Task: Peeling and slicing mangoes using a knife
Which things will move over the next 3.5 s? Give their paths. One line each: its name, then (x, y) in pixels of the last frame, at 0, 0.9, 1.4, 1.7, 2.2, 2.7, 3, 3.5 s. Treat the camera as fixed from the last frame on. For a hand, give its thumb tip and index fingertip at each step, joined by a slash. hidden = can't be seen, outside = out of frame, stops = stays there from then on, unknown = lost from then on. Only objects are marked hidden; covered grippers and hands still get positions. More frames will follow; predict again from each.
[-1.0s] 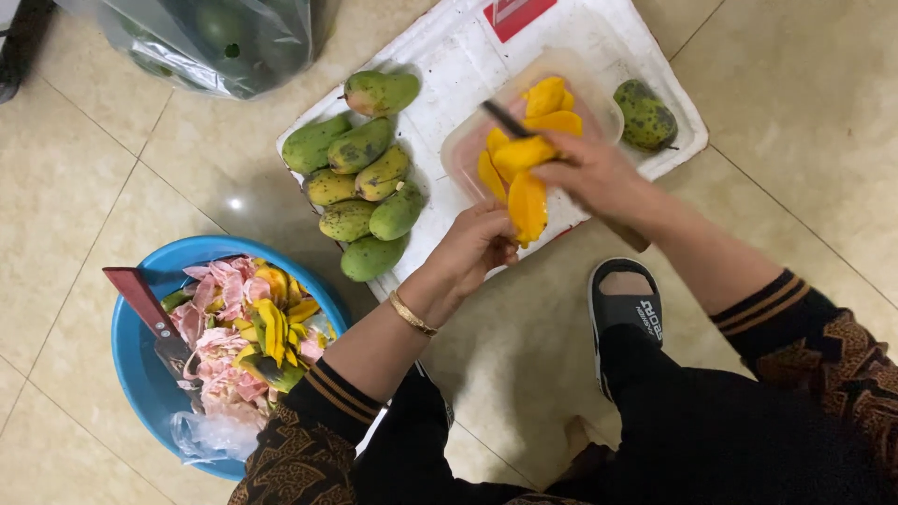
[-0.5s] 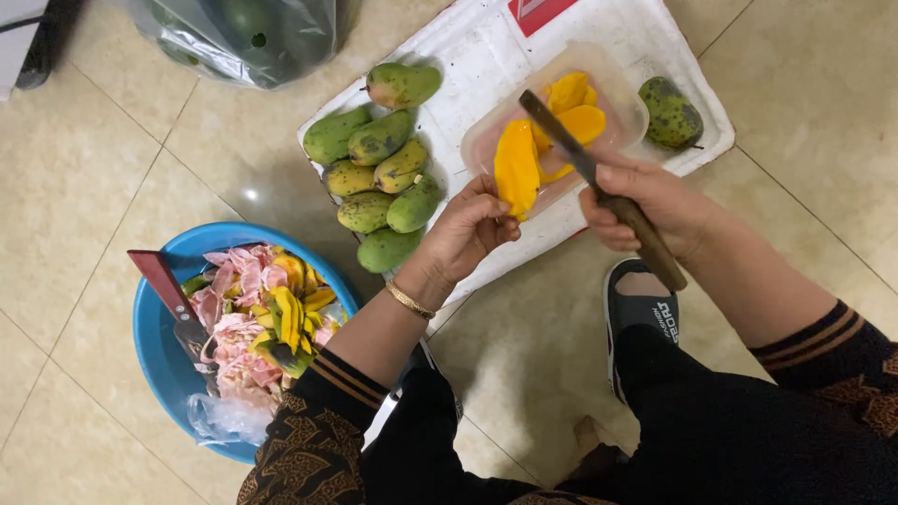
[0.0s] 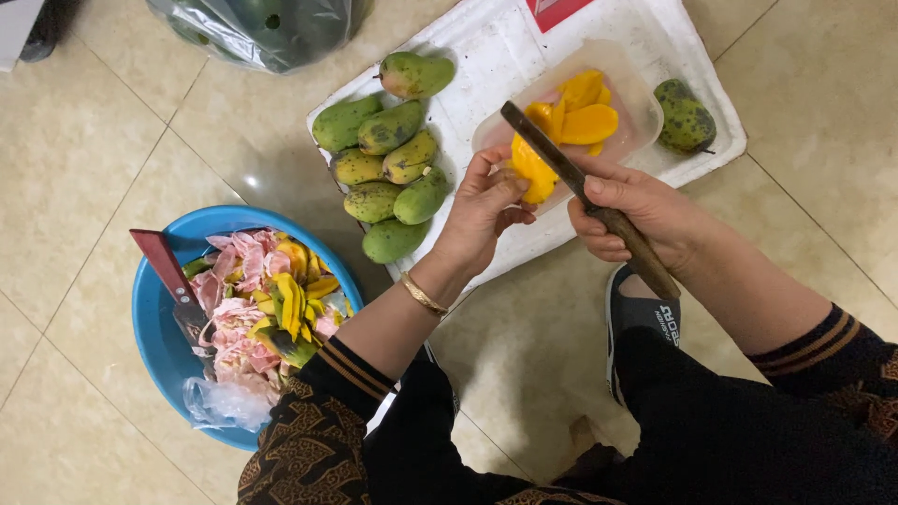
wooden-handled knife with dark blade: (589, 196) (463, 221) (201, 314) (302, 337) (286, 364) (249, 364) (244, 353) (224, 329)
peeled mango core piece: (535, 157) (361, 169) (234, 342) (195, 386) (191, 367) (229, 343) (252, 339) (244, 344)
left hand: (523, 184)/(515, 155) (379, 217)/(350, 174) (250, 371)/(232, 333) (219, 407)/(207, 392) (221, 393)/(206, 384) (249, 370)/(237, 365) (268, 365)/(258, 350) (255, 369)/(245, 345)
right hand: (587, 182)/(551, 148) (461, 257)/(440, 164) (217, 335)/(158, 297) (268, 335)/(275, 307) (293, 389)/(244, 333) (255, 386)/(201, 336) (254, 370)/(196, 333) (247, 349)/(189, 318)

